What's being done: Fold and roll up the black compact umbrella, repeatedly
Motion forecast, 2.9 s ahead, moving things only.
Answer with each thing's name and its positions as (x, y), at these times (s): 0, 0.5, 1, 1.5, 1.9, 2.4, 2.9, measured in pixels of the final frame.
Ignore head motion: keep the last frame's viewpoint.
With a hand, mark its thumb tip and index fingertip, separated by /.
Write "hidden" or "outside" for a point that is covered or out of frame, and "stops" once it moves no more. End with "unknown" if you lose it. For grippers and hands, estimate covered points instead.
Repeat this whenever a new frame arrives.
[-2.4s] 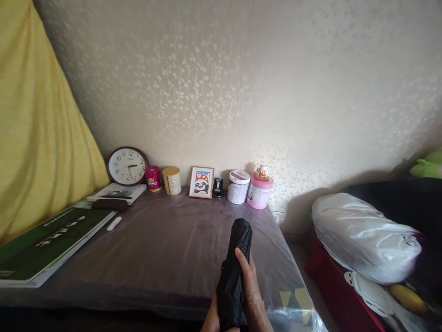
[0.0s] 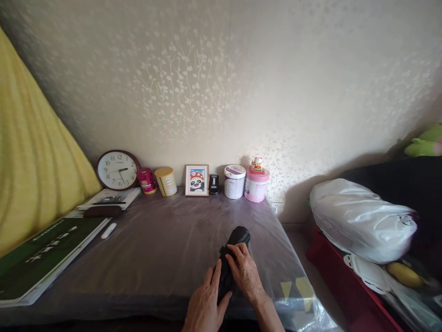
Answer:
black compact umbrella: (230, 265) (229, 265) (230, 266) (230, 268) (229, 269) (229, 267) (221, 263)
left hand: (223, 290)/(219, 261) (223, 292)/(222, 258) (221, 295)/(229, 266) (220, 307)/(219, 269) (214, 313)/(215, 270) (208, 314)/(218, 272) (200, 289)/(199, 265)
right hand: (229, 255)/(227, 246) (232, 259)/(230, 259) (229, 257)/(228, 259) (229, 249)/(227, 249) (229, 257)/(221, 251) (246, 259)/(240, 256) (261, 254)/(256, 252)

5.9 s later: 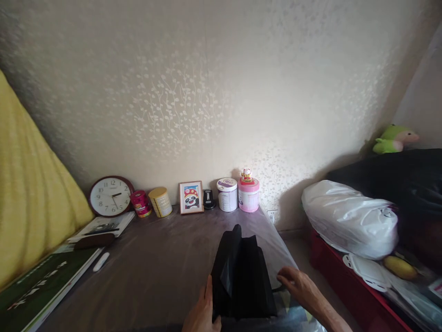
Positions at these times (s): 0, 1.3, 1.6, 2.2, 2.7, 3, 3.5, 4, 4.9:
right hand: (278, 274)/(279, 281) (221, 250)/(219, 254) (218, 252)/(218, 255) (227, 249)/(223, 246) (228, 238)/(224, 244) (251, 235)/(248, 233) (267, 259)/(267, 259) (235, 247)/(234, 249) (220, 259)/(217, 268)

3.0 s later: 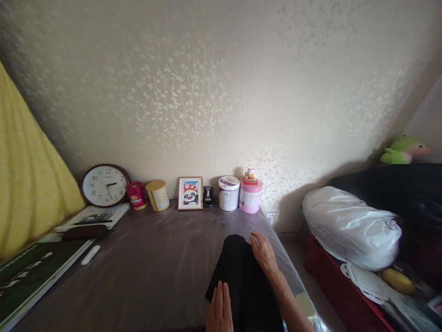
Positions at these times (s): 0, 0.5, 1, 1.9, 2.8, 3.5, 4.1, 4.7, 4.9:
left hand: (224, 314)/(227, 284) (217, 323)/(225, 284) (217, 329)/(226, 285) (226, 327)/(227, 297) (220, 323)/(230, 287) (220, 331)/(226, 282) (224, 323)/(222, 279) (224, 326)/(223, 280) (225, 327)/(223, 280)
right hand: (252, 238)/(249, 236) (268, 265)/(268, 265) (236, 251)/(235, 252) (220, 262)/(215, 272) (225, 250)/(219, 249) (228, 249)/(220, 250) (268, 250)/(265, 260) (261, 251)/(264, 261) (256, 246)/(259, 258)

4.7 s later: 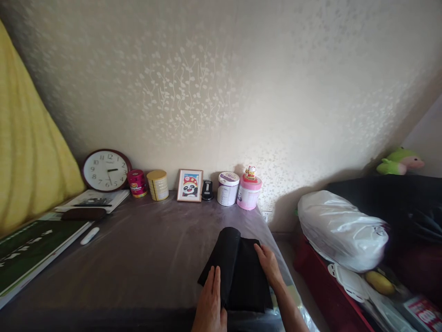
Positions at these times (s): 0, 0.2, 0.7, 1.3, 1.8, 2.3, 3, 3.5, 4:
left hand: (216, 310)/(217, 269) (216, 311)/(218, 269) (217, 315)/(218, 273) (213, 305)/(211, 283) (217, 305)/(223, 272) (217, 304)/(220, 269) (217, 311)/(218, 270) (212, 315)/(214, 268) (213, 315)/(214, 268)
right hand: (256, 245)/(257, 255) (251, 240)/(253, 251) (232, 229)/(231, 233) (220, 237)/(219, 237) (216, 256)/(210, 257) (224, 231)/(219, 230) (245, 233)/(241, 230) (254, 246)/(251, 250) (257, 249)/(254, 254)

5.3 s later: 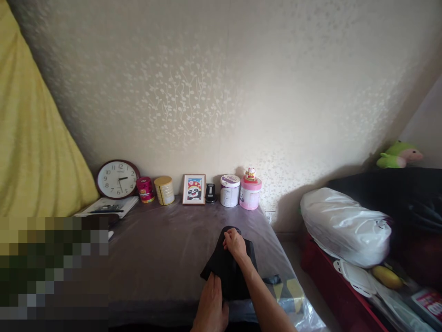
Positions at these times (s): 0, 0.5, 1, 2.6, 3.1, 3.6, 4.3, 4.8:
black compact umbrella: (229, 265) (230, 264) (228, 265) (231, 259) (233, 260) (237, 263) stops
left hand: (221, 306)/(218, 273) (224, 306)/(228, 270) (213, 293)/(225, 269) (211, 275)/(211, 262) (220, 282)/(217, 267) (223, 297)/(217, 264) (224, 300)/(218, 264) (226, 301)/(221, 264)
right hand: (226, 233)/(225, 235) (220, 244)/(216, 247) (223, 240)/(217, 242) (264, 246)/(259, 244) unknown

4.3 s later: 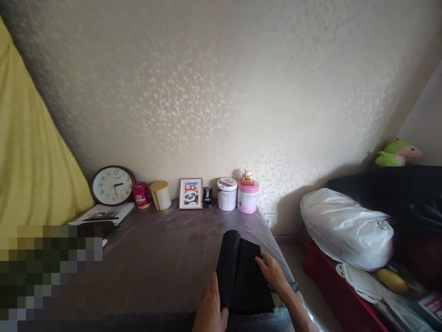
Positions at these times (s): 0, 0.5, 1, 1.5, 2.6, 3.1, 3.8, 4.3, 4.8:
left hand: (220, 311)/(213, 272) (221, 312)/(218, 272) (218, 306)/(214, 288) (223, 311)/(220, 275) (217, 318)/(219, 272) (216, 316)/(218, 272) (217, 317)/(218, 276) (218, 312)/(216, 285) (223, 304)/(224, 277)
right hand: (256, 255)/(258, 261) (227, 240)/(227, 239) (220, 247)/(217, 250) (214, 260)/(214, 267) (259, 246)/(259, 247) (252, 255)/(252, 258) (223, 246)/(224, 241) (216, 253)/(214, 261) (214, 261)/(209, 264)

